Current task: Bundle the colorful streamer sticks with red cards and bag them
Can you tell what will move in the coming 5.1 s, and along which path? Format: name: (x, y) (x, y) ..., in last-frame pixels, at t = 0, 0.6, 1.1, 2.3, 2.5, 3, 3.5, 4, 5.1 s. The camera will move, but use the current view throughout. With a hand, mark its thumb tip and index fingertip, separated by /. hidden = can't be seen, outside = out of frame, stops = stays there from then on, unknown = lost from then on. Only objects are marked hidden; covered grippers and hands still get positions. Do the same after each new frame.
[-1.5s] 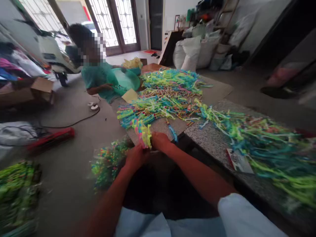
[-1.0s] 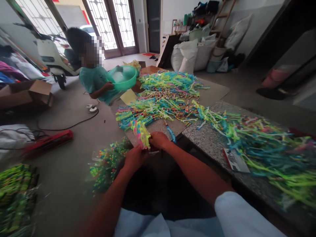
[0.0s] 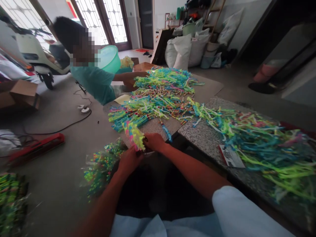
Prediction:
blue streamer stick: (166, 132) (166, 132) (160, 123) hidden hidden hidden hidden hidden hidden
blue streamer stick: hidden hidden hidden hidden hidden (147, 120) (156, 129) (147, 135) hidden
right hand: (143, 140)/(145, 139) (166, 124)/(163, 125) (156, 134)/(157, 134) (151, 134)/(149, 134) (151, 118)/(150, 117) (154, 123)/(153, 122) (148, 142)/(149, 142) (146, 145)/(147, 142) (155, 127)/(154, 127)

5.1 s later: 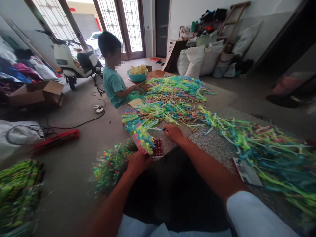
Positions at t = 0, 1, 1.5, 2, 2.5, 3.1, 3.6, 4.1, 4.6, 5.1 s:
blue streamer stick: (157, 129) (164, 139) (155, 144) hidden hidden hidden hidden hidden hidden hidden
lime green streamer stick with white tip: hidden (175, 130) (175, 130) (173, 128) (166, 136) (167, 131) (168, 140) (167, 149) (170, 142) (155, 144)
right hand: (165, 131)/(164, 131) (159, 149)/(158, 150) (157, 151)/(158, 150) (177, 131)/(180, 129) (170, 133)/(167, 132) (174, 125)/(170, 124) (159, 153)/(159, 156) (160, 155)/(160, 157) (161, 153)/(161, 155) (158, 155)/(158, 155)

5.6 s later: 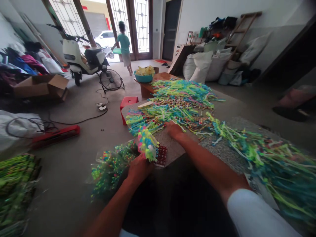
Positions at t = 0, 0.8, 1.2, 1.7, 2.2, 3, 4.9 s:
lime green streamer stick: hidden (167, 129) (171, 134) (172, 136) (171, 138) (169, 134) hidden
right hand: (168, 127)/(166, 126) (166, 139)/(166, 140) (165, 145)/(166, 145) (166, 146)/(167, 144) (164, 147)/(166, 146) (162, 148)/(163, 150) unknown

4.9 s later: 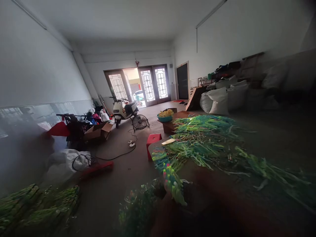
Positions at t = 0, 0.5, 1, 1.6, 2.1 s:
blue streamer stick: hidden hidden (187, 175) (190, 184) (182, 191)

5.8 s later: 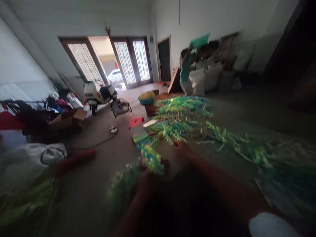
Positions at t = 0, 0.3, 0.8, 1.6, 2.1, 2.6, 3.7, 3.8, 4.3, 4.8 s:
red perforated card with bundle of colorful streamer sticks: (154, 161) (154, 164) (153, 164) (153, 165) (153, 164) (153, 164) (153, 169) (154, 169) (154, 167) (152, 166)
lime green streamer stick: (169, 139) (173, 150) (167, 152) (164, 151) (162, 155) (163, 153) hidden hidden hidden hidden
blue streamer stick: hidden hidden hidden hidden hidden hidden hidden hidden (161, 144) (171, 145)
left hand: (156, 177)/(158, 172) (157, 177)/(156, 173) (156, 177)/(154, 175) (155, 179)/(154, 178) (155, 179)/(154, 179) (155, 178)/(154, 180) (154, 181)/(153, 180) (154, 180)/(154, 178) (155, 179)/(155, 177) (154, 178)/(154, 180)
right hand: (174, 149)/(174, 150) (169, 162)/(170, 165) (166, 164)/(167, 165) (165, 164)/(166, 165) (163, 166)/(164, 166) (165, 165)/(167, 165) (158, 140)/(154, 137) (157, 141)/(154, 139) (169, 144)/(170, 144) (170, 156)/(170, 156)

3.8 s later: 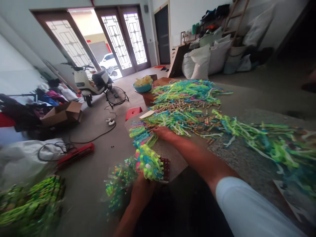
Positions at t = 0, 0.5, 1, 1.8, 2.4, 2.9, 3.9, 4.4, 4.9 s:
blue streamer stick: hidden (160, 137) (171, 139) (159, 158) hidden hidden hidden hidden hidden
pink streamer stick: hidden hidden hidden hidden hidden (155, 137) (173, 143) (164, 148) (160, 151)
right hand: (155, 133)/(152, 131) (169, 137)/(170, 137) (170, 151)/(171, 151) (162, 160)/(164, 159) (165, 162)/(163, 162) (165, 135)/(164, 135) (167, 157)/(168, 157) (165, 160)/(165, 156) (166, 160)/(165, 160)

